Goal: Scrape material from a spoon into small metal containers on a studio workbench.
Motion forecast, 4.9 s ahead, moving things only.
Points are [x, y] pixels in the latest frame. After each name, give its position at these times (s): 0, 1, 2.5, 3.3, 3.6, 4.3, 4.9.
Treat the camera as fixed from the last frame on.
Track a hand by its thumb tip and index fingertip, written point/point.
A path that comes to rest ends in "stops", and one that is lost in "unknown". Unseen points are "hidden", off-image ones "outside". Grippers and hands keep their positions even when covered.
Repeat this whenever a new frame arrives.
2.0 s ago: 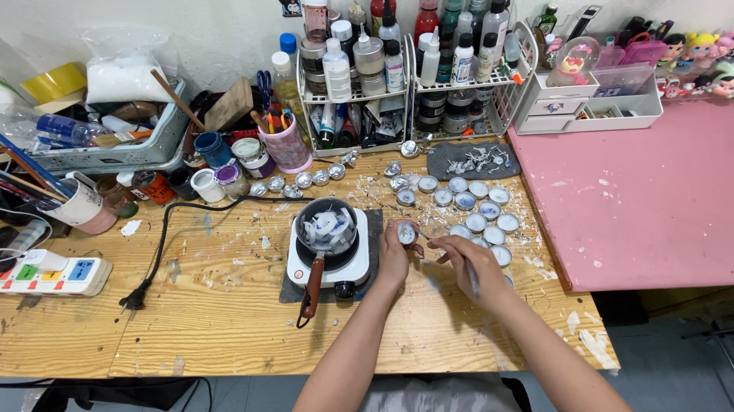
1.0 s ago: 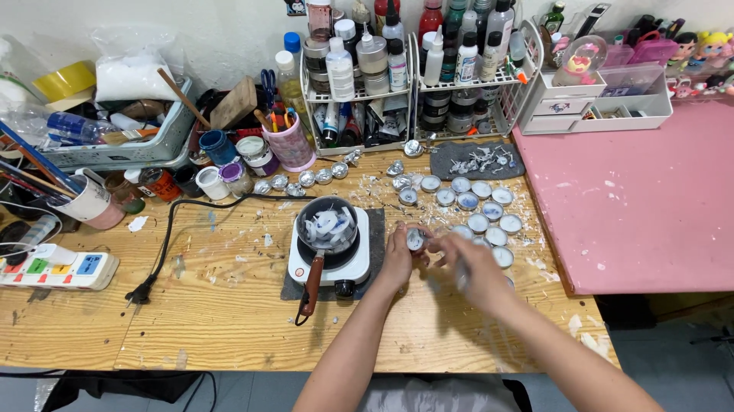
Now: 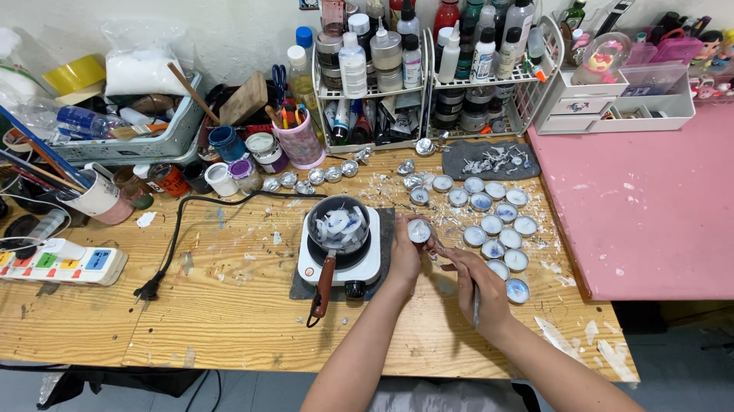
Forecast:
metal spoon: [466, 278] [490, 248] [457, 231] [363, 240] [426, 198] [480, 224] [420, 197]
small metal tealight cup: [419, 231] [419, 238] [435, 234] [431, 224] [429, 220] [445, 233] [409, 202]
left hand: [399, 215]/[426, 222] [413, 219]/[428, 234] [421, 219]/[443, 222] [410, 217]/[415, 207] [414, 215]/[426, 209] [436, 231]/[442, 216] [432, 231]/[439, 223]
right hand: [458, 263]/[451, 251] [487, 234]/[464, 240] [432, 247]/[455, 237] [340, 243]/[351, 223] [407, 205]/[410, 204] [457, 231]/[479, 233] [400, 199]/[416, 194]

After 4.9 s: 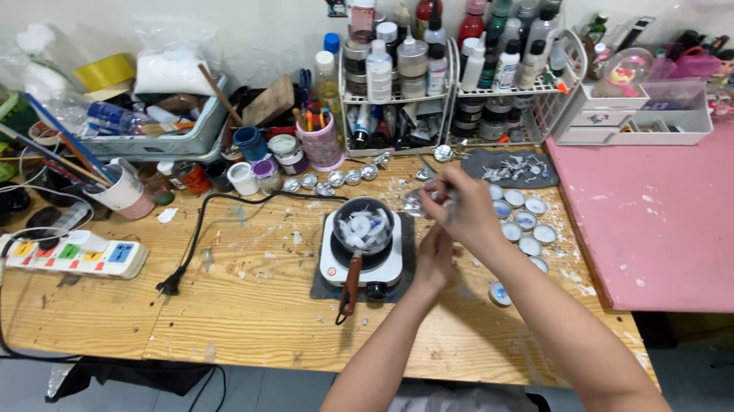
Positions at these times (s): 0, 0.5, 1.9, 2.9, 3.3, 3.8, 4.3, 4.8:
metal spoon: [445, 192] [367, 207] [518, 208] [561, 202] [555, 204] [557, 202] [553, 206] [524, 229]
small metal tealight cup: [434, 197] [303, 215] [475, 242] [474, 211] [477, 203] stops
small metal tealight cup with wax: [490, 236] [490, 236] [490, 236] [490, 236] [488, 236] [466, 225] [459, 212] [452, 223]
left hand: [448, 230]/[455, 222] [452, 232]/[463, 225] [449, 239]/[444, 231] [444, 204]/[418, 187] [490, 255]/[480, 219] [469, 239]/[469, 212] [470, 227]/[457, 206] [432, 212]/[461, 222]
right hand: [425, 193]/[441, 189] [339, 197]/[352, 189] [523, 195]/[511, 208] [591, 186]/[547, 187] [585, 183]/[542, 195] [566, 183]/[541, 194] [545, 191]/[531, 197] [512, 223]/[507, 222]

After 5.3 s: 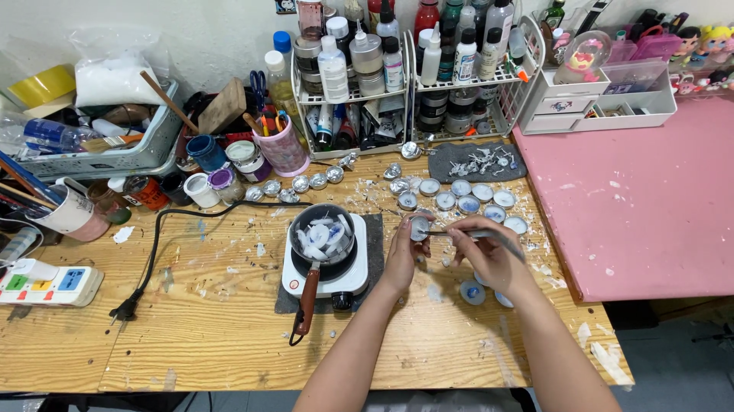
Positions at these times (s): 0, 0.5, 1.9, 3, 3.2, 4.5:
metal spoon: [477, 235] [468, 251] [481, 230] [445, 253] [454, 243] [457, 243]
left hand: [404, 219]/[431, 221] [400, 217]/[434, 217] [404, 220]/[421, 213] [401, 217]/[415, 205] stops
right hand: [451, 241]/[448, 233] [441, 240]/[440, 235] [452, 223]/[445, 230] [436, 243]/[432, 237] [442, 235]/[436, 235] [443, 234]/[437, 233]

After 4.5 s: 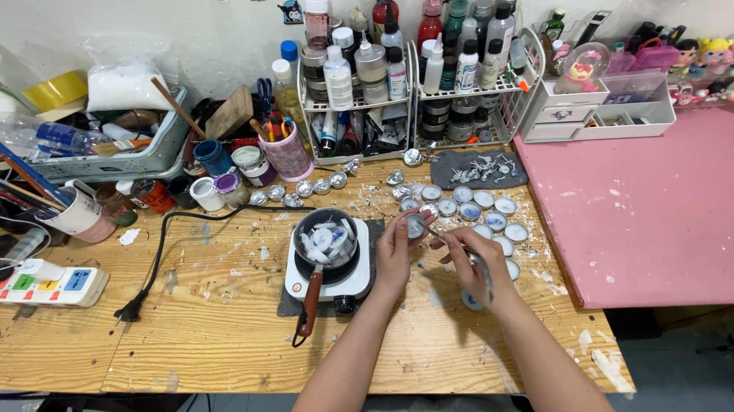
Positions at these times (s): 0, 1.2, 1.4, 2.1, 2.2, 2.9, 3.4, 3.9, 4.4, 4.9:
metal spoon: [461, 248] [479, 238] [477, 238] [450, 249] [443, 256] [435, 265] [455, 247] [462, 243] [459, 245] [442, 260]
small metal tealight cup with wax: [414, 227] [412, 226] [411, 226] [402, 226] [397, 225] [394, 229] [396, 231] [398, 234] [401, 226] [395, 226]
left hand: [401, 220]/[419, 212] [398, 220]/[419, 213] [397, 219]/[419, 211] [391, 224]/[409, 214] [383, 225]/[403, 211] [377, 220]/[404, 227] [381, 224]/[406, 234] [383, 223]/[411, 233] [387, 218]/[416, 221] [376, 219]/[403, 215]
right hand: [448, 239]/[442, 238] [457, 223]/[445, 228] [459, 224]/[445, 230] [443, 241]/[441, 244] [429, 256]/[427, 245] [426, 253]/[415, 248] [449, 234]/[429, 240] [452, 232]/[434, 238] [452, 228]/[434, 237] [437, 248]/[427, 243]

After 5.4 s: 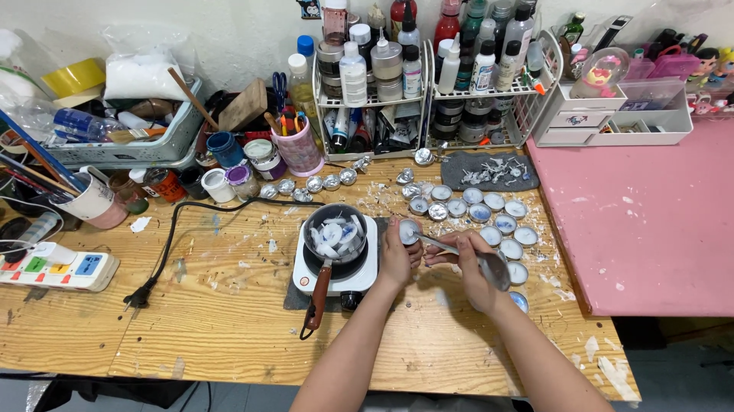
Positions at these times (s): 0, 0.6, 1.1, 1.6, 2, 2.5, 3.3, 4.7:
left hand: [390, 217]/[419, 232] [394, 224]/[419, 226] [389, 221]/[417, 228] [400, 224]/[421, 241] [395, 231]/[417, 241] [387, 224]/[415, 234] [406, 226]/[426, 234] [392, 221]/[420, 237]
right hand: [461, 239]/[443, 239] [467, 237]/[449, 242] [454, 249]/[441, 243] [453, 245]/[439, 245] [454, 232]/[437, 242] [462, 231]/[439, 237] [472, 243]/[451, 252] [475, 231]/[448, 242]

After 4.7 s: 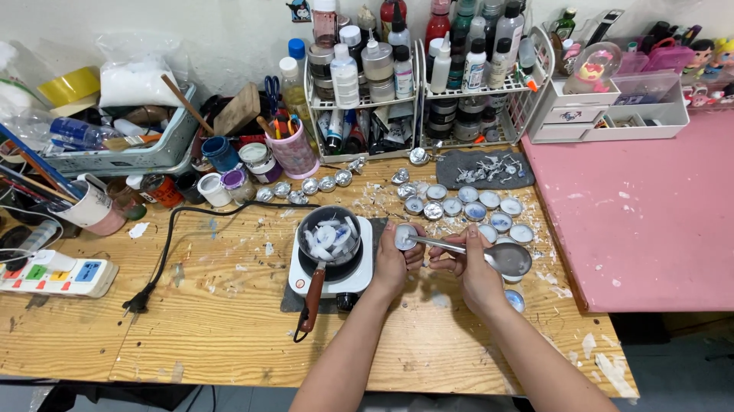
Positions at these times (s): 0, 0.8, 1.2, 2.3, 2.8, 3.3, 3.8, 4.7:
metal spoon: [476, 252] [463, 272] [451, 275] [485, 241] [496, 248] [487, 256] [481, 259] [467, 257]
small metal tealight cup with wax: [405, 237] [413, 237] [408, 235] [417, 243] [428, 240] [427, 234] [426, 231] [411, 229]
left hand: [391, 221]/[419, 237] [396, 222]/[425, 234] [390, 221]/[420, 235] [407, 223]/[428, 254] [415, 225]/[440, 248] [415, 222]/[441, 223] [414, 223]/[436, 220] [396, 216]/[421, 219]
right hand: [474, 230]/[447, 241] [459, 247]/[447, 251] [441, 262]/[431, 256] [478, 222]/[459, 235] [498, 223]/[475, 240] [478, 234]/[470, 247] [472, 237]/[461, 244] [452, 246]/[452, 250]

